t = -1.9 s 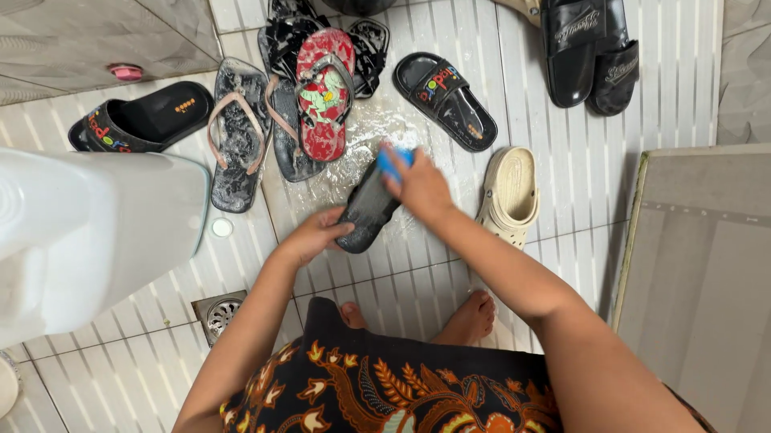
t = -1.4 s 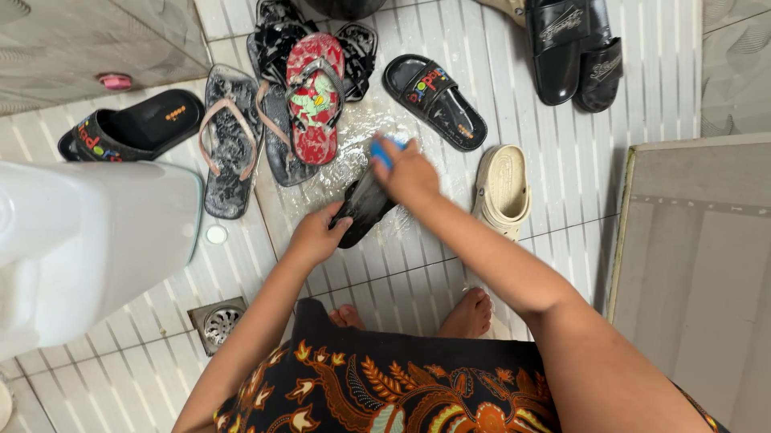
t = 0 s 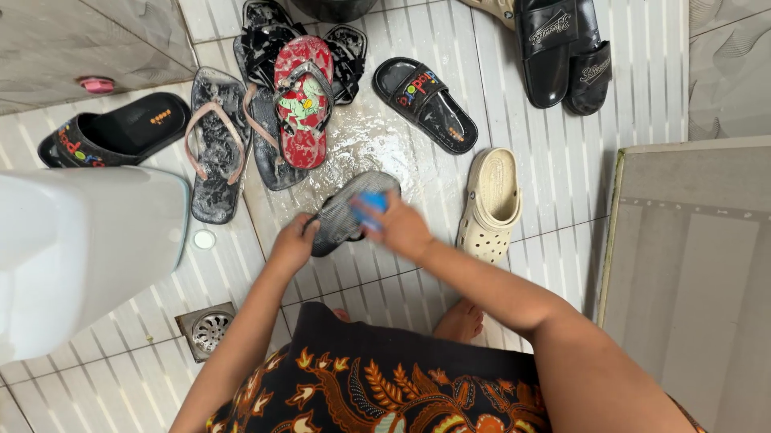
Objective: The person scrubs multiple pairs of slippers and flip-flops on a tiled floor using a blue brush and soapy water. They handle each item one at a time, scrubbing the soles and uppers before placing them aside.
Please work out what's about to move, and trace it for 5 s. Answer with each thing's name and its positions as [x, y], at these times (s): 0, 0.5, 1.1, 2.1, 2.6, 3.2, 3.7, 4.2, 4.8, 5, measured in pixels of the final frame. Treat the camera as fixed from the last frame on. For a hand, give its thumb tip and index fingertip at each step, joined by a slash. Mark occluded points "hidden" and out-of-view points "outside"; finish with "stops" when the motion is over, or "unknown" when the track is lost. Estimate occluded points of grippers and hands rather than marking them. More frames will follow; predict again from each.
blue scrub brush: [370, 207] [405, 171] [348, 180] [406, 161] [380, 159] [360, 183] [378, 160] [371, 167] [385, 161] [381, 154]
red cartoon-print flip-flop: [353, 210] [370, 210] [360, 169] [359, 181] [349, 182] [347, 184] [341, 195] [341, 189] [340, 193] [336, 199]
left hand: [317, 223]/[316, 221] [383, 206]/[368, 171] [338, 198]/[320, 168] [344, 209]/[328, 184] [331, 211]/[327, 194] [332, 210]/[319, 203] [328, 220]/[311, 214] [332, 217]/[321, 179] [360, 196]/[359, 176] [355, 200]/[354, 182]
right hand: [364, 228]/[352, 201] [402, 173]/[405, 151] [347, 200]/[345, 161] [401, 168]/[417, 140] [372, 168]/[372, 136] [356, 203]/[352, 169] [367, 180]/[360, 146] [365, 192]/[352, 158] [376, 182]/[372, 149] [380, 158]/[376, 137]

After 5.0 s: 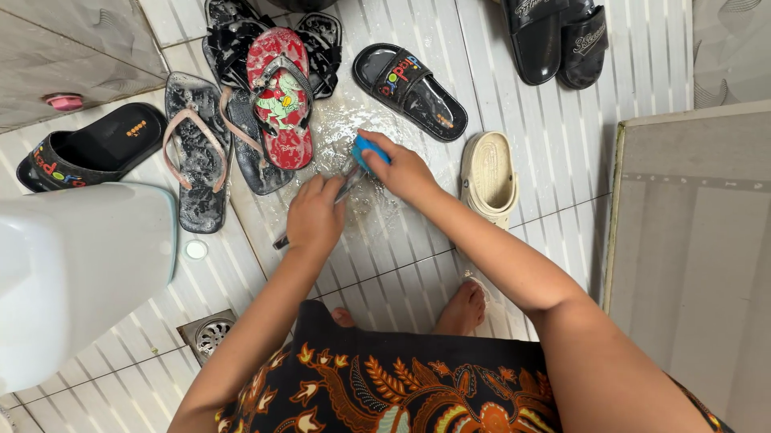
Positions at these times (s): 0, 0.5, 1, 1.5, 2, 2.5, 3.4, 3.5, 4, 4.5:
blue scrub brush: [369, 153] [347, 176] [354, 151] [347, 171] [333, 173] [344, 155] [368, 146] [331, 177] [331, 187] [365, 156]
red cartoon-print flip-flop: [325, 203] [322, 204] [331, 194] [328, 192] [322, 191] [320, 187] [320, 189] [314, 190] [313, 196] [335, 188]
left hand: [345, 202]/[342, 184] [339, 199]/[336, 181] [341, 193]/[336, 179] [336, 186]/[336, 171] [338, 186]/[334, 172] [320, 199]/[307, 181] [305, 214]/[301, 196] [305, 216]/[298, 201] [300, 233]/[285, 204] [329, 225]/[323, 189]
right hand: [367, 157]/[362, 135] [343, 201]/[324, 166] [347, 180]/[332, 141] [340, 206]/[314, 167] [333, 199]/[314, 150] [335, 166]/[326, 125] [362, 154]/[364, 120] [326, 201]/[318, 165] [332, 209]/[315, 172] [357, 163]/[353, 134]

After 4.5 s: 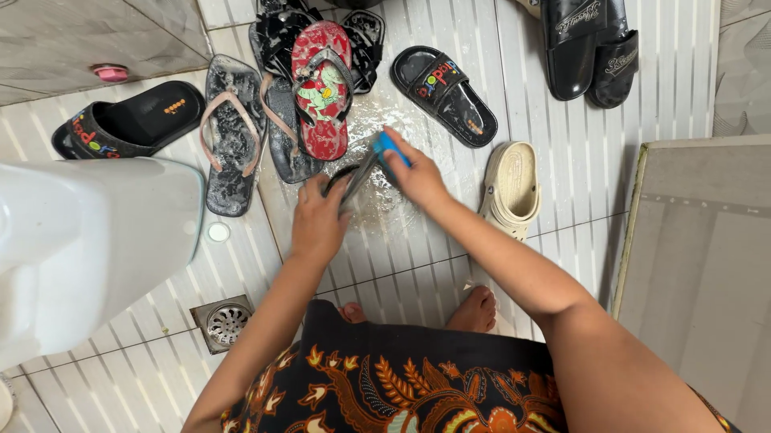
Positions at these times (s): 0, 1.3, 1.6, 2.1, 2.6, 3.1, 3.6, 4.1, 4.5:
blue scrub brush: [389, 150] [382, 145] [388, 145] [464, 104] [444, 122] [378, 208] [410, 170] [422, 135] [390, 171]
red cartoon-print flip-flop: [357, 179] [360, 188] [368, 186] [385, 153] [392, 174] [393, 173] [381, 169] [379, 170] [381, 164]
left hand: [346, 216]/[345, 179] [363, 197]/[358, 177] [367, 200]/[361, 180] [394, 176]/[395, 142] [378, 217]/[351, 164] [369, 218]/[357, 173] [368, 213]/[349, 172] stops
right hand: [381, 157]/[379, 128] [377, 169]/[368, 128] [393, 133]/[382, 106] [455, 118]/[474, 87] [440, 139]/[450, 106] [380, 215]/[375, 192] [405, 194]/[397, 163] [409, 158]/[410, 129] [384, 198]/[379, 168]

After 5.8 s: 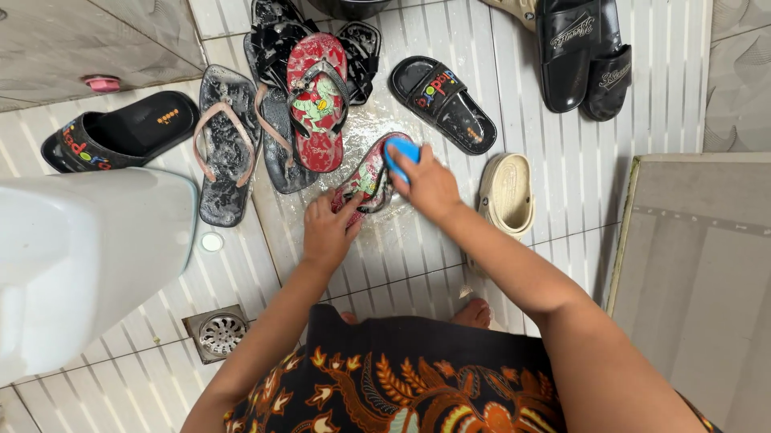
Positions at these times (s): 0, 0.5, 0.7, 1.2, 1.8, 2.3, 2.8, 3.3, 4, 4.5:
blue scrub brush: [401, 156] [397, 135] [371, 169] [393, 127] [422, 144] [391, 201] [407, 157] [422, 133] [430, 140] [474, 114]
red cartoon-print flip-flop: [370, 179] [370, 179] [375, 178] [370, 179] [391, 190] [393, 168] [390, 170] [386, 179] [385, 182] [381, 170]
left hand: [361, 220]/[361, 191] [364, 220]/[359, 193] [364, 220]/[356, 196] [364, 222]/[358, 196] [385, 236]/[385, 217] [370, 218]/[355, 178] [373, 217]/[363, 178] [370, 218]/[365, 210] [367, 223]/[362, 215] [358, 205]/[352, 188]
right hand: [392, 179]/[388, 151] [389, 162]/[387, 136] [370, 191]/[360, 169] [383, 154]/[379, 129] [418, 148]/[422, 124] [389, 218]/[383, 187] [400, 179]/[395, 147] [408, 150]/[417, 118] [415, 164]/[423, 134] [472, 139]/[490, 95]

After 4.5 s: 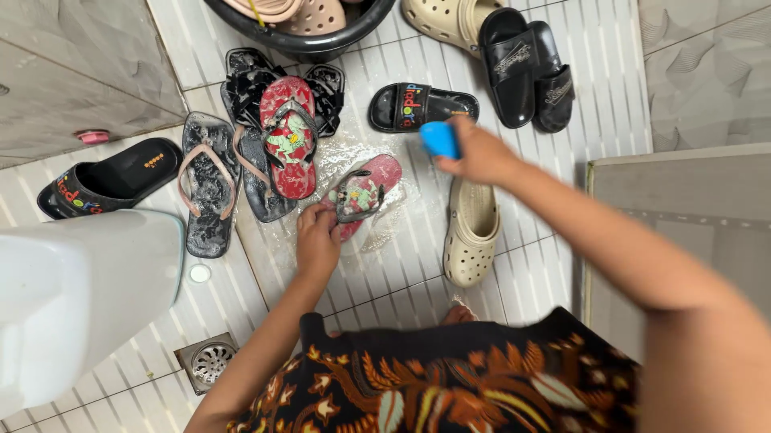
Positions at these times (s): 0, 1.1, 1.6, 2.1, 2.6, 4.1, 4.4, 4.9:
blue scrub brush: [440, 140] [447, 99] [514, 70] [464, 151] [430, 172] [418, 192] [427, 190] [444, 156]
red cartoon-print flip-flop: [360, 195] [361, 183] [361, 183] [351, 178] [344, 181] stops
black slide with colorful lettering: [423, 108] [434, 91] [433, 106] stops
black slide with gray script: [510, 67] [510, 67] [512, 46] [440, 133] [399, 179] [406, 194] [407, 194] [413, 191]
left hand: [340, 230]/[333, 215] [418, 132]/[393, 93] [411, 134]/[390, 95] [381, 198]/[381, 185] [400, 205]/[366, 184] [399, 238]/[383, 199] stops
right hand: [440, 162]/[453, 121] [440, 120]/[443, 95] [510, 75]/[514, 67] [471, 165]/[457, 147] [428, 178]/[428, 172] [415, 203]/[408, 172] [420, 203]/[417, 171] [429, 174]/[427, 142]

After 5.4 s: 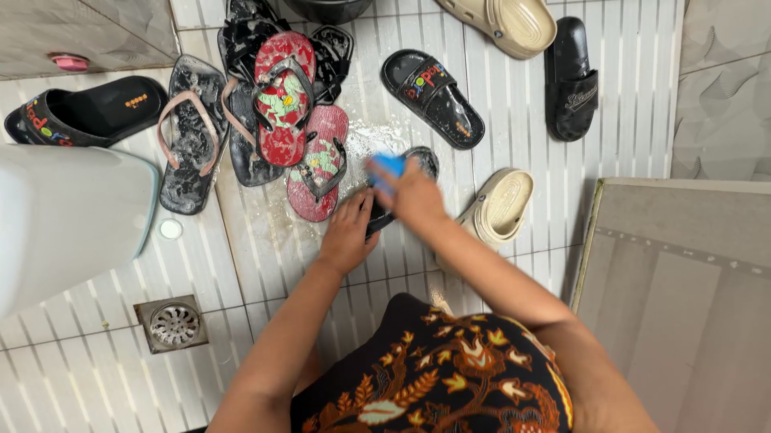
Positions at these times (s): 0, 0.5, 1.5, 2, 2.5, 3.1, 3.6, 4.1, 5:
blue scrub brush: [387, 171] [416, 191] [377, 209] [408, 164] [417, 159] [419, 159] [426, 154] [412, 166] [381, 158]
black slide with gray script: [395, 190] [400, 190] [391, 177] [387, 176] [375, 188] [373, 199] [388, 199] [382, 189] [372, 167]
left hand: [376, 232]/[369, 189] [378, 235]/[372, 188] [370, 223]/[364, 203] [368, 219]/[362, 196] [392, 197]/[390, 172] [389, 211]/[394, 186] [410, 197]/[402, 183] [410, 191]/[407, 172] [375, 180]/[370, 155]
right hand: [380, 193]/[371, 163] [411, 208]/[405, 179] [378, 220]/[367, 188] [397, 186]/[393, 152] [406, 180]/[407, 146] [419, 154]/[415, 135] [416, 164]/[422, 127] [411, 185]/[412, 141] [368, 188]/[361, 146]

